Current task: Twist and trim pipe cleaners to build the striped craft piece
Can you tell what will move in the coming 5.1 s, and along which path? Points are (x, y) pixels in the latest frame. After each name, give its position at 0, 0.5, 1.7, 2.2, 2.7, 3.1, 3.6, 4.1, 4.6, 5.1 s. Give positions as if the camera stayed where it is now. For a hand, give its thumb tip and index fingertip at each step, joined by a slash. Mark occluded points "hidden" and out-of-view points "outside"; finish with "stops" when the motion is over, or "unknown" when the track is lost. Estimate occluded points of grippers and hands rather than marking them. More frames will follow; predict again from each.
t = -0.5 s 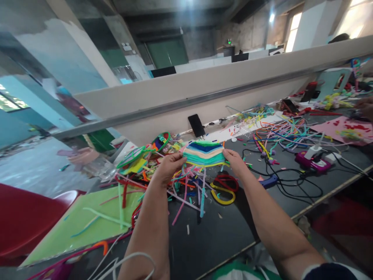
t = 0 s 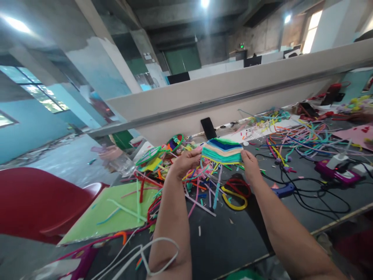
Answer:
striped pipe cleaner fan: (222, 152) (219, 153) (210, 154) (200, 139) (171, 121) (169, 125) (164, 119) (155, 120) (161, 119) (163, 124)
scissors with red and yellow handles: (231, 192) (231, 192) (231, 192) (231, 192) (231, 192) (231, 192) (230, 192) (227, 182) (224, 170) (228, 165)
left hand: (204, 157)/(207, 155) (201, 159)/(204, 153) (195, 157)/(196, 155) (184, 150)/(184, 146) (168, 146)/(163, 145) (169, 148)/(163, 141) (168, 145)/(163, 146) (162, 146)/(159, 145) (165, 148)/(162, 143) (169, 145)/(165, 142)
right hand: (242, 151)/(237, 152) (238, 153)/(234, 153) (227, 163)/(225, 157) (232, 158)/(229, 153) unknown

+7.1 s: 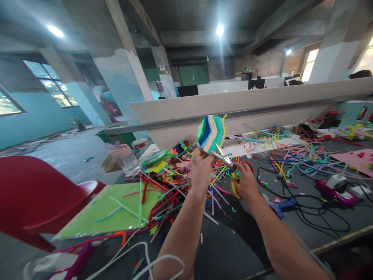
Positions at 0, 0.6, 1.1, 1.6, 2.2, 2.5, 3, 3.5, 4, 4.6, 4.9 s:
striped pipe cleaner fan: (211, 134) (214, 133) (214, 132) (216, 133) (218, 135) (220, 134) (220, 133) (204, 140) (228, 158) stops
scissors with red and yellow handles: (233, 167) (235, 171) (236, 169) (238, 167) (236, 168) (235, 168) (234, 172) (225, 199) (229, 198) stops
left hand: (218, 151)/(211, 147) (219, 152)/(213, 147) (217, 151)/(210, 147) (220, 152)/(211, 147) (220, 153)/(212, 148) (222, 154)/(214, 148) (219, 152)/(211, 147) (192, 154)/(186, 151) (213, 166)/(212, 160) stops
right hand: (235, 177)/(232, 164) (235, 180)/(231, 169) (237, 177)/(235, 165) (239, 176)/(236, 163) (238, 177)/(234, 163) (236, 179)/(233, 164) (237, 179)/(231, 167) (230, 188)/(224, 179) (253, 162)/(243, 161) (247, 165)/(243, 158) (247, 164)/(244, 158)

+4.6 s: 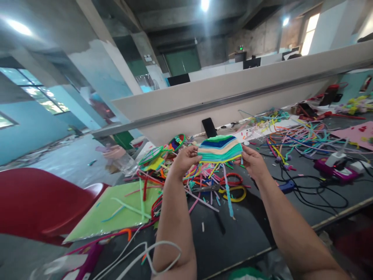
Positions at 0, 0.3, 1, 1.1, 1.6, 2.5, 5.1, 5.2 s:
striped pipe cleaner fan: (220, 149) (222, 149) (214, 152) (215, 152) (215, 158) (219, 166) (215, 167) (215, 165)
left hand: (204, 158)/(203, 153) (205, 159)/(205, 151) (200, 158)/(202, 150) (200, 158)/(201, 149) (208, 158)/(207, 144) (224, 162)/(228, 158) unknown
right hand: (241, 154)/(238, 146) (241, 152)/(238, 146) (235, 160)/(234, 145) (235, 160)/(233, 145) (234, 157)/(232, 151) (227, 164)/(227, 155) (232, 159)/(230, 161) (232, 159)/(230, 161)

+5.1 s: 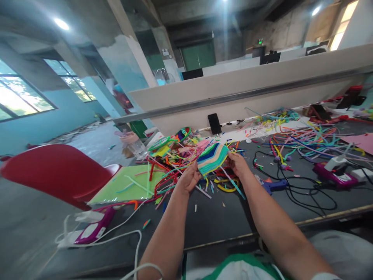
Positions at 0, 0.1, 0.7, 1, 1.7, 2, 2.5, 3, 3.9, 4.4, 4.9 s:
striped pipe cleaner fan: (212, 158) (212, 156) (214, 160) (213, 163) (216, 163) (213, 160) (215, 160) (212, 159) (224, 136) (223, 140) (228, 137)
right hand: (228, 153)/(227, 155) (228, 152)/(227, 155) (222, 162)/(216, 154) (224, 162)/(220, 159) (234, 147)/(226, 153) (225, 153)/(222, 148) (227, 150)/(224, 147) (228, 150)/(224, 147) (222, 154)/(229, 140) (232, 148)/(227, 143) (236, 146)/(238, 138)

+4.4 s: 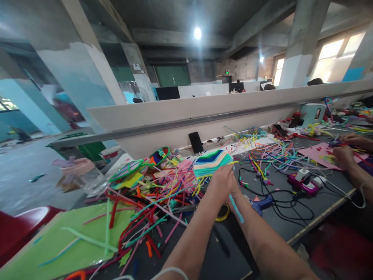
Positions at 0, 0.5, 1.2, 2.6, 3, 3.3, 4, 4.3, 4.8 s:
striped pipe cleaner fan: (212, 163) (218, 160) (202, 160) (227, 147) (219, 148) (209, 149) (216, 147) (226, 154) (231, 157)
left hand: (233, 172)/(238, 166) (204, 160)/(203, 157) (191, 159)/(190, 156) (214, 164)/(214, 163) (222, 167)/(224, 167) (215, 164)/(215, 165) (219, 164)/(218, 165) (224, 170)/(223, 172) (218, 171)/(218, 169)
right hand: (221, 170)/(214, 164) (226, 168)/(227, 159) (212, 180)/(208, 175) (227, 167)/(222, 167) (221, 171)/(218, 173) (224, 170)/(222, 167) (230, 170)/(231, 162) (246, 161)/(244, 156) (243, 160)/(241, 161)

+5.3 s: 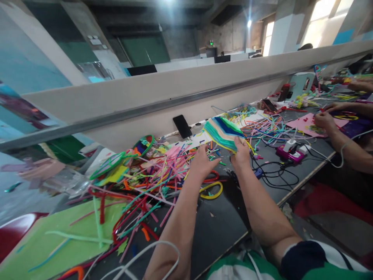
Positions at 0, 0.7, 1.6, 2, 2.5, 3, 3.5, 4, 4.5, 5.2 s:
striped pipe cleaner fan: (224, 135) (223, 134) (212, 142) (190, 134) (194, 134) (196, 134) (182, 134) (205, 121) (201, 122) (201, 125)
left hand: (220, 159)/(210, 146) (219, 156)/(207, 144) (209, 156)/(211, 156) (200, 147)/(201, 148) (204, 147)/(204, 150) (206, 148)/(206, 152) (196, 144)/(198, 145) (202, 146)/(200, 142) (202, 146)/(204, 144) (208, 149)/(208, 148)
right hand: (236, 136)/(235, 137) (234, 137)/(233, 138) (225, 141)/(223, 141) (218, 145)/(215, 145) (211, 152)/(212, 149) (211, 152)/(214, 149) (203, 160)/(201, 158) (211, 150)/(211, 149) (208, 153)/(207, 151) (216, 147)/(215, 146)

